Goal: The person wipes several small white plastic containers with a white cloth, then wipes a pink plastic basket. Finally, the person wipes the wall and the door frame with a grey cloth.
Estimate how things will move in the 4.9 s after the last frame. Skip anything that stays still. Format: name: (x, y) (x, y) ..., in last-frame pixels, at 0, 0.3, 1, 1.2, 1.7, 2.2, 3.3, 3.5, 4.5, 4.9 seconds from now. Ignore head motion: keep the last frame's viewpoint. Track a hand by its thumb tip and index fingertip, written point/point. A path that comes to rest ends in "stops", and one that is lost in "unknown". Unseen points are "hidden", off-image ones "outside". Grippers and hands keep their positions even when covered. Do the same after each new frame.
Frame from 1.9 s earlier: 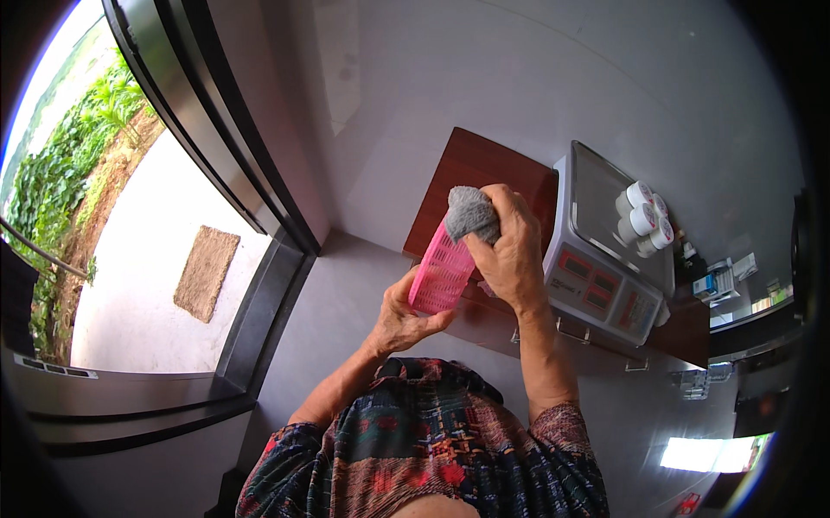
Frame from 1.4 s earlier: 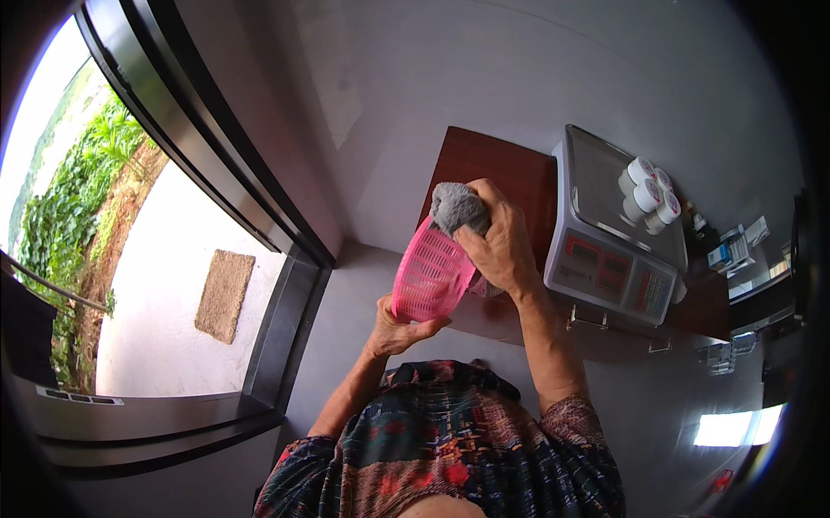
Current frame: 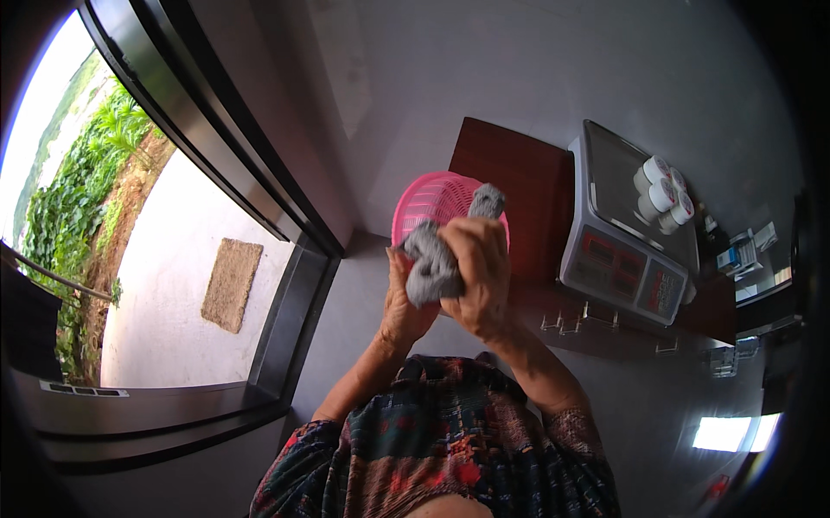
pink plastic basket: (445, 218) (425, 222) (445, 252) (446, 261) (441, 310) (420, 266) (376, 221) (413, 231) (429, 226) (441, 160)
grey cloth: (437, 259) (422, 298) (499, 287) (549, 263) (524, 260) (527, 296) (451, 314) (509, 261) (479, 322) (532, 333)
left hand: (378, 251)/(428, 239) (366, 244)/(410, 222) (373, 263)/(423, 240) (384, 284)/(423, 257) (385, 358)/(410, 314) (361, 286)/(398, 260) (301, 235)/(350, 204) (332, 237)/(377, 211) (346, 236)/(388, 215) (418, 188)/(414, 159)
right hand: (424, 275)/(433, 240) (421, 311)/(416, 295) (488, 293)/(506, 268) (548, 259)/(566, 238) (519, 274)/(513, 232) (523, 302)/(529, 262) (443, 322)/(441, 302) (498, 263)/(513, 244) (475, 312)/(469, 292) (522, 346)/(523, 309)

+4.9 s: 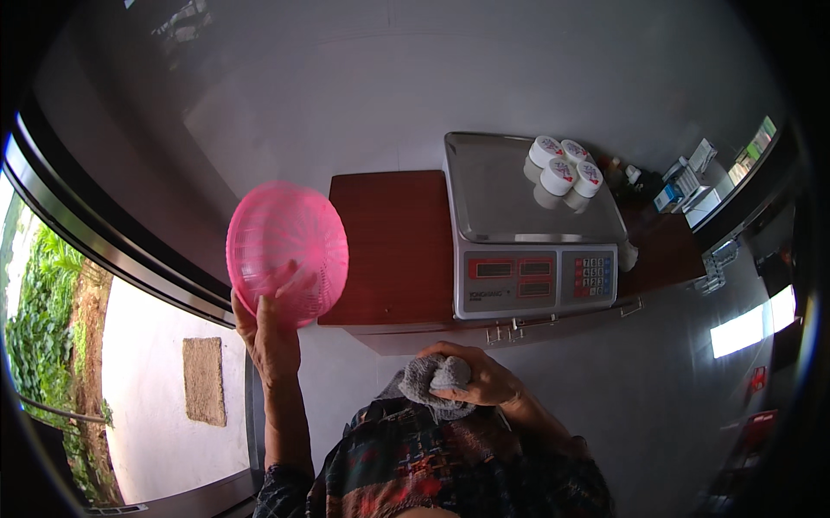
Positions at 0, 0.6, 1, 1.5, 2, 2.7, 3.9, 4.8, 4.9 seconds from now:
pink plastic basket: (287, 254) (490, 155) (495, 169) (487, 165) (499, 161) stops
grey cloth: (436, 382) (551, 359) (562, 348) (534, 355) (520, 354) (350, 318) (398, 185) (441, 260) (438, 264)
left hand: (267, 294)/(261, 264) (500, 203)/(509, 186) (507, 213)/(512, 198) (495, 212)/(503, 181) (358, 225)/(349, 216) (231, 295)/(230, 288) (357, 303)/(330, 267) (351, 320)/(343, 265) (350, 320)/(342, 265)
right hand: (430, 397)/(417, 363) (541, 375)/(537, 339) (553, 359)/(548, 327) (534, 372)/(524, 336) (514, 365)/(509, 333) (365, 320)/(367, 288) (366, 191)/(384, 171) (415, 261)/(449, 248) (411, 266)/(445, 252)

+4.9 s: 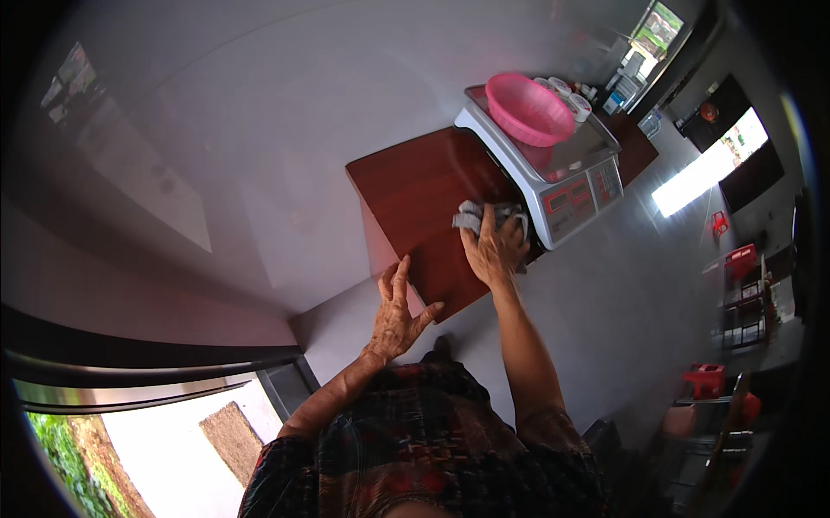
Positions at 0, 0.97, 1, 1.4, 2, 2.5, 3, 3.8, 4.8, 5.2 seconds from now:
grey cloth: (488, 219) (397, 206) (403, 216) (474, 272) (518, 3) (402, 0) outside outside (256, 23) outside
left hand: (442, 308)/(405, 258) (391, 303)/(383, 290) (390, 301)/(383, 289) (387, 276)/(380, 262) (435, 247)/(409, 218) (430, 248)/(402, 223) (434, 246)/(405, 222) stops
right hand: (464, 231)/(488, 206) (391, 240)/(377, 200) (397, 250)/(383, 208) (464, 291)/(463, 265) outside (378, 34)/(367, 0) outside outside (255, 61)/(222, 41) outside

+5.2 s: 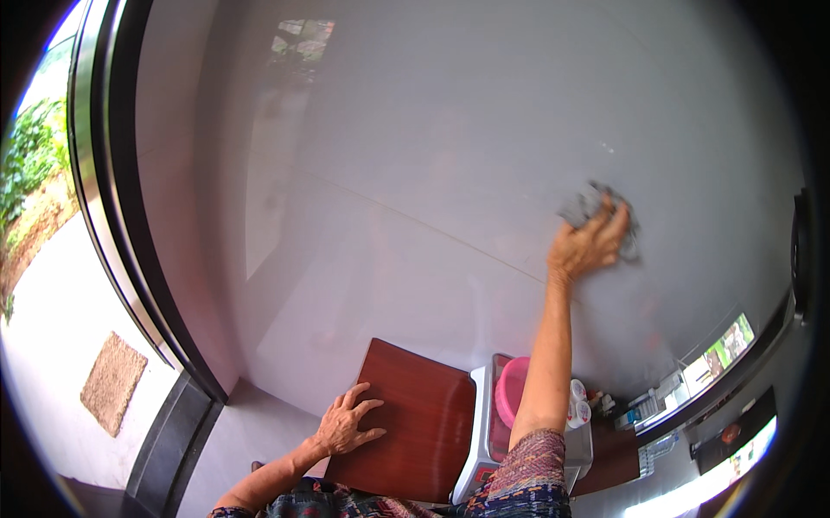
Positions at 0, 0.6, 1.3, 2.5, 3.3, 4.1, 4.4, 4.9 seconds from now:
grey cloth: (599, 219) (452, 115) (498, 119) (285, 234) (414, 69) (331, 207) (448, 242) (358, 205)
left hand: (383, 432)/(380, 402) (386, 436)/(384, 405) (387, 435)/(385, 406) (394, 431)/(394, 408) (389, 426)/(392, 406) (384, 425)/(389, 408) (384, 423)/(388, 407) (234, 333)/(209, 306)
right hand: (577, 200)/(605, 193) (408, 134)/(429, 92) (463, 126)/(481, 98) (282, 254)/(267, 236) (381, 75)/(399, 41) (314, 231)/(299, 207) (420, 262)/(419, 235) (334, 231)/(323, 196)

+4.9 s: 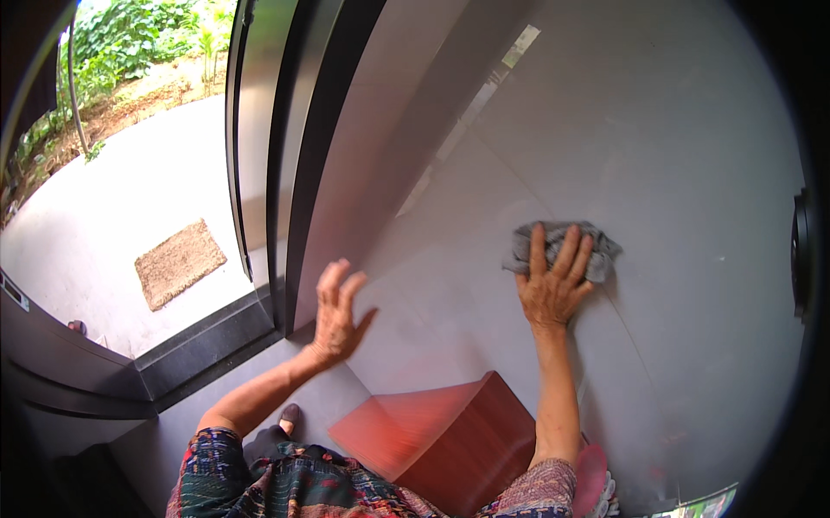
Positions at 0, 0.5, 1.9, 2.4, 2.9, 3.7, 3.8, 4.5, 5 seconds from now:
grey cloth: (562, 253) (459, 158) (475, 176) (649, 254) (490, 74) (688, 286) (692, 254) (554, 114) (630, 84)
left hand: (372, 309)/(363, 275) (337, 149)/(308, 109) (326, 147)/(303, 110) (332, 155)/(308, 114) (330, 152)/(301, 113) (327, 149)/(301, 113) (326, 150)/(301, 113) (331, 154)/(308, 116) (336, 159)/(314, 122)
right hand: (523, 261)/(538, 228) (439, 185)/(432, 148) (448, 195)/(443, 166) (628, 225)/(664, 231) (466, 93)/(465, 57) (670, 260)/(704, 266) (671, 231)/(707, 231) (539, 137)/(534, 98) (605, 91)/(615, 54)

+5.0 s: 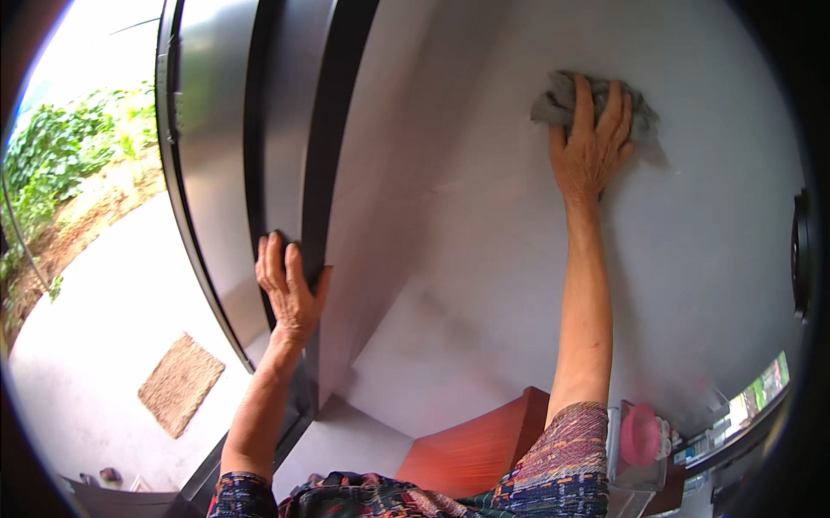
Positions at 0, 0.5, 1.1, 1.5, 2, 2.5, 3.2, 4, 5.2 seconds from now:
grey cloth: (593, 107) (382, 81) (346, 295) (336, 271) (353, 217) (338, 336) (328, 272) (342, 337) (665, 323)
left hand: (321, 266)/(290, 243) (320, 269)/(285, 246) (316, 272)/(274, 246) (338, 296)/(281, 243) (310, 277)/(283, 243) (318, 272)/(285, 241) (330, 315)/(287, 239) (337, 293)/(288, 253) (301, 260)/(264, 234)
right hand: (568, 118)/(575, 81) (365, 95)/(397, 58) (337, 289)/(353, 276) (328, 283)/(322, 258) (321, 239)/(334, 212) (331, 329)/(334, 321) (316, 298)/(322, 259) (345, 326)/(331, 317) (648, 328)/(671, 318)

